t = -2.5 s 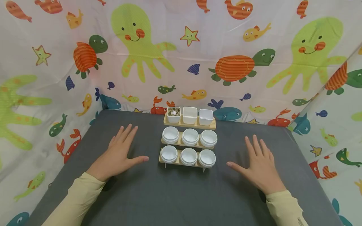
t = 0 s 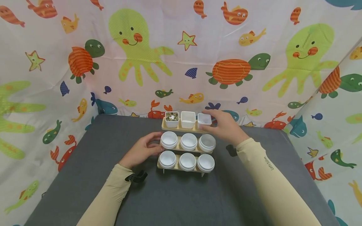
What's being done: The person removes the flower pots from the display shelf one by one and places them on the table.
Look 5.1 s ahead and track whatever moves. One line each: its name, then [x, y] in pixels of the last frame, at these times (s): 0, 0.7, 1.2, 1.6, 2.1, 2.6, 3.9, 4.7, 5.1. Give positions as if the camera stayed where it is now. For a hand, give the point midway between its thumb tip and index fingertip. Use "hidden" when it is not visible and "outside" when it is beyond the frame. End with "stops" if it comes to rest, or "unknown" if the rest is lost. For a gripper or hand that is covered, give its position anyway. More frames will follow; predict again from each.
white square pot: [204, 121] [212, 120] [227, 127] [229, 141] [227, 151] [226, 153] stops
right hand: [202, 120] [209, 119] [224, 127] [226, 140] [224, 150] [223, 152] [224, 147] [199, 115] [188, 116]

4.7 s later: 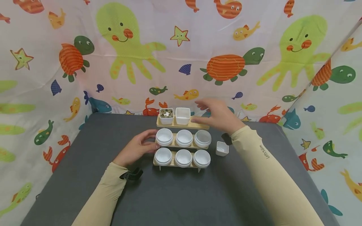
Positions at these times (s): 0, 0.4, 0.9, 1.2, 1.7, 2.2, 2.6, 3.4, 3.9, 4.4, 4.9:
white square pot: [183, 116] [183, 116] [183, 115] [183, 115] [190, 115] [210, 119] [224, 125] [240, 144] [239, 152] stops
right hand: [195, 112] [184, 113] [180, 115] [180, 116] [188, 115] [207, 119] [222, 125] [237, 143] [236, 150] stops

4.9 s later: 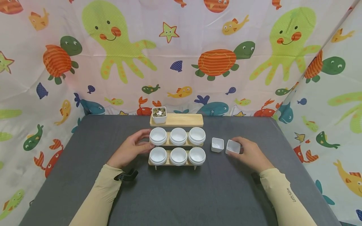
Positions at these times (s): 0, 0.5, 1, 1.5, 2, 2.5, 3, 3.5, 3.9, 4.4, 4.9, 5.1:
white square pot with pebbles: [159, 114] [159, 114] [159, 114] [159, 114] [159, 114] [159, 114] [159, 114] [164, 113] [176, 112] [199, 111] [219, 125] [222, 133]
right hand: [230, 147] [230, 145] [219, 126] [190, 114] [172, 112] [160, 113] [158, 114] [162, 113] [175, 112] [197, 112] [218, 124] [221, 133]

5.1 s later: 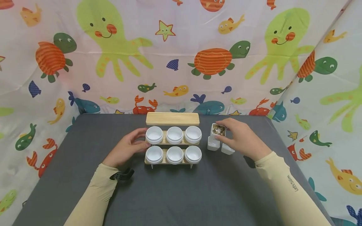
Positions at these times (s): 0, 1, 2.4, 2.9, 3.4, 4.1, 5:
white square pot with pebbles: [218, 131] [243, 144] [244, 151] stops
right hand: [217, 131] [240, 144] [243, 149] [242, 150] [231, 140] [196, 134] [192, 135]

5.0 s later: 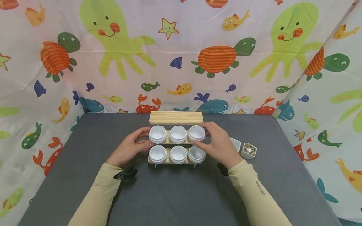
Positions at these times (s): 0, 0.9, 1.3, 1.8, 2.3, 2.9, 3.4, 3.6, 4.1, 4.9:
white round pot: [197, 134] [209, 136] [218, 143] [217, 155] [216, 159] stops
right hand: [196, 134] [209, 136] [216, 142] [215, 155] [214, 157] [214, 158] [215, 158] [216, 157] [198, 141] [178, 134]

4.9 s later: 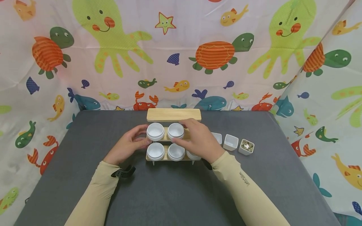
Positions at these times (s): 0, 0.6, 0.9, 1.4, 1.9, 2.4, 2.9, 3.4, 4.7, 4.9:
white round pot: [176, 131] [176, 131] [177, 131] [188, 131] [210, 136] [223, 144] [230, 155] [230, 159] stops
right hand: [176, 132] [175, 131] [176, 131] [187, 131] [209, 135] [222, 143] [230, 154] [230, 157] stops

